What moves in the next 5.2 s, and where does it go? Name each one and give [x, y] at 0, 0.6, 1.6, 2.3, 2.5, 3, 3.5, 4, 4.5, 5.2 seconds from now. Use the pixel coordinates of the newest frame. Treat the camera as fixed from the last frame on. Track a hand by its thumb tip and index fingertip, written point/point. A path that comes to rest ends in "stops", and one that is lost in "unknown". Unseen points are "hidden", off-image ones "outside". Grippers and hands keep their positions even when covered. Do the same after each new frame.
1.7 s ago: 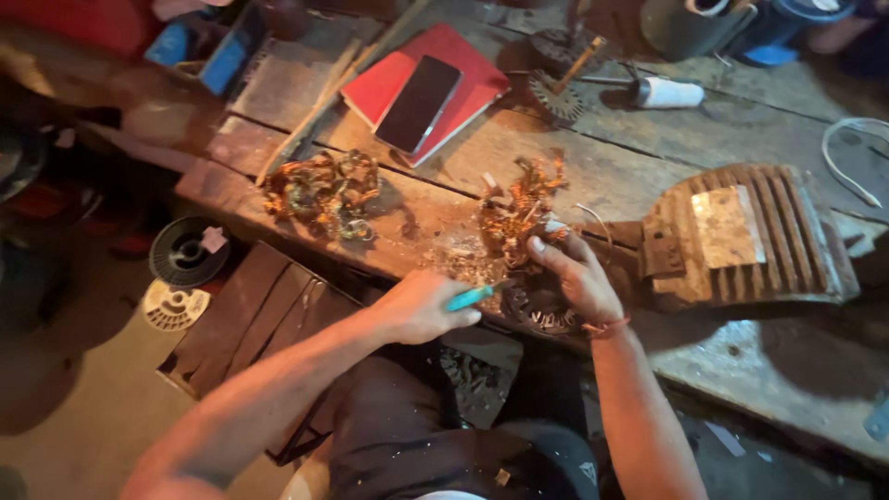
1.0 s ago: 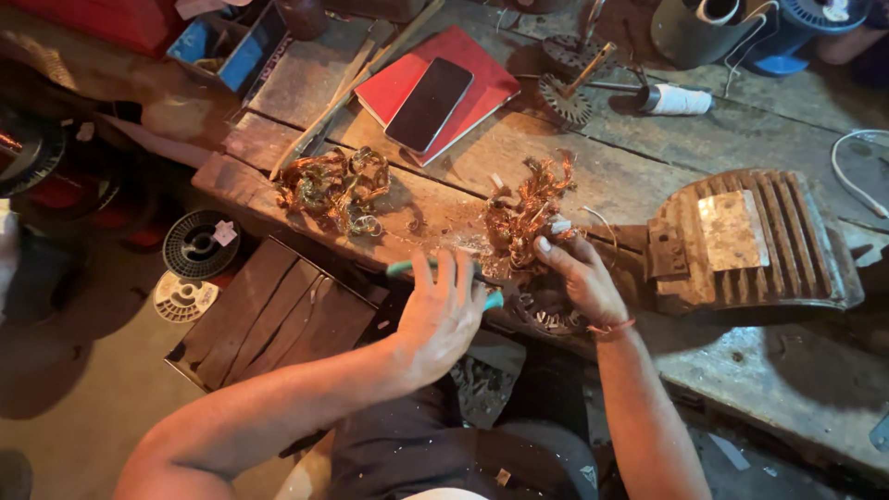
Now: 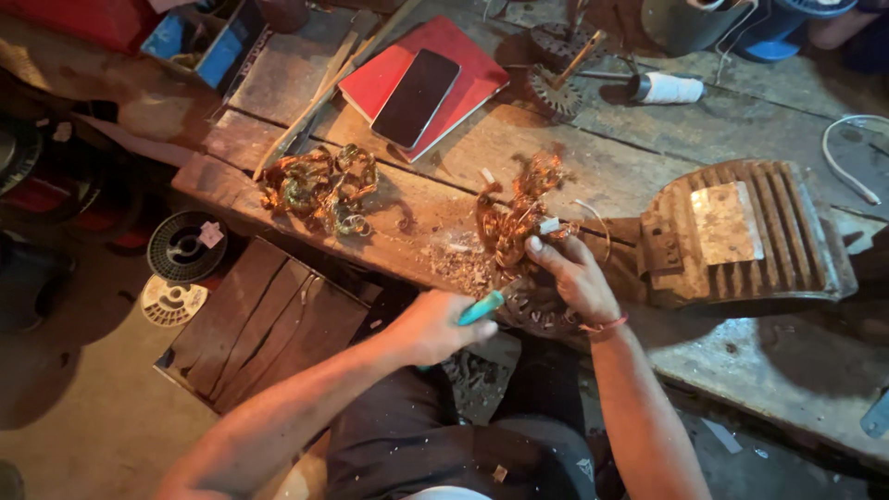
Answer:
teal-handled cutting pliers: [481, 308] [479, 306] [450, 279] [467, 300] [472, 295] [469, 294] [464, 269] [473, 298] [466, 304] [464, 302]
tangled copper wire bundle: [518, 208] [512, 206] [512, 201] [518, 200] [522, 197] [525, 195] [527, 199] [534, 196] stops
left hand: [493, 333]/[477, 337] [476, 296]/[489, 327] [436, 314]/[439, 283] [485, 315]/[469, 327] [477, 324]/[460, 317] [472, 317]/[461, 307] [451, 305]/[453, 274] [464, 326]/[457, 302] [477, 324]/[464, 328] [483, 314]/[476, 327]
right hand: [532, 241]/[520, 232] [536, 274]/[531, 238] [520, 257]/[521, 232] [522, 256]/[522, 230] [526, 247]/[523, 230] [534, 243]/[528, 230] [540, 239]/[533, 224] [543, 237]/[536, 224] [542, 232]/[522, 212] [540, 240]/[533, 222]

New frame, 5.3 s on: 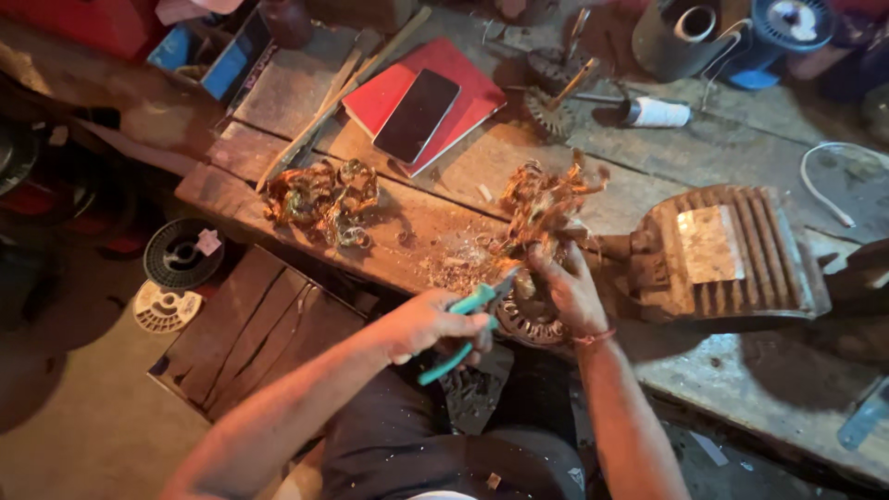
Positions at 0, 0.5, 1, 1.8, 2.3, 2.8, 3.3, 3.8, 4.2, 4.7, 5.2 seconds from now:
teal-handled cutting pliers: [472, 312] [465, 307] [407, 306] [382, 300] [405, 340] [423, 337] [449, 261] [453, 257] [455, 251] [464, 286] [456, 280]
tangled copper wire bundle: [547, 208] [519, 205] [391, 211] [343, 204] [333, 192] [347, 187] stops
left hand: [482, 318]/[481, 332] [480, 323]/[478, 332] [426, 309]/[429, 314] [399, 300]/[404, 308] [423, 347]/[420, 354] [423, 364]/[427, 330] [448, 295]/[448, 268] [449, 288]/[449, 260] [447, 289]/[447, 255] [457, 306]/[454, 289] [453, 311]/[448, 289]
right hand: [535, 249]/[530, 233] [524, 264]/[516, 238] [515, 250]/[480, 223] [344, 249]/[361, 166] [327, 226]/[321, 170] [426, 293]/[421, 269] [508, 258]/[515, 243] [526, 257]/[510, 256] [523, 262]/[505, 259] [527, 259]/[508, 256] [547, 252]/[519, 245]

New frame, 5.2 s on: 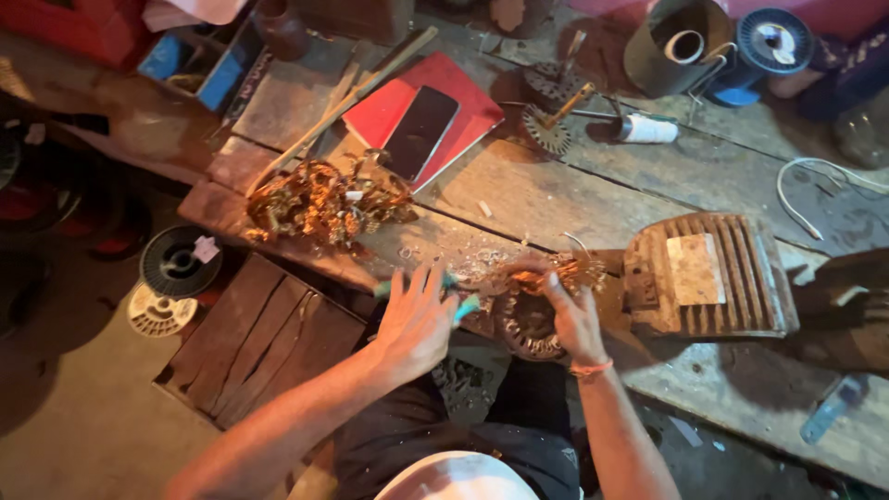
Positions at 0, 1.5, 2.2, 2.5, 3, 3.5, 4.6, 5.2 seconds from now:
teal-handled cutting pliers: [456, 296] [466, 260] [465, 309] [467, 313] [458, 291] [457, 322] [472, 368] [474, 359]
round motor stator with copper windings: [535, 317] [531, 319] [527, 326] [531, 329] [529, 305] [517, 310] [515, 307] [516, 302]
left hand: [453, 328]/[448, 305] [454, 294]/[456, 263] [470, 331]/[459, 317] [465, 336]/[461, 315] [448, 307]/[456, 294] [459, 350]/[455, 311] [458, 348]/[505, 361] [475, 381]/[469, 350]
right hand: [547, 272]/[519, 263] [551, 273]/[520, 266] [548, 276]/[515, 271] [548, 276]/[518, 275] [537, 245]/[506, 250] [510, 261]/[491, 263] [529, 299]/[514, 299] [524, 296]/[521, 300]

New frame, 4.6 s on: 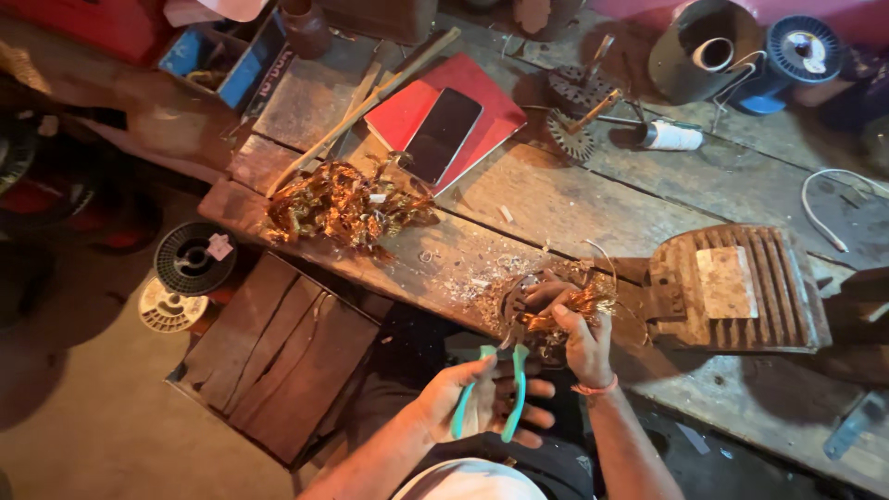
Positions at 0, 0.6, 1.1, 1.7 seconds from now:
left hand: [484, 357]/[530, 371] [498, 390]/[492, 358] [496, 390]/[490, 359] [491, 390]/[485, 358]
right hand: [558, 310]/[541, 309] [552, 306]/[549, 310] [542, 309]/[531, 298] [537, 299]/[523, 293]

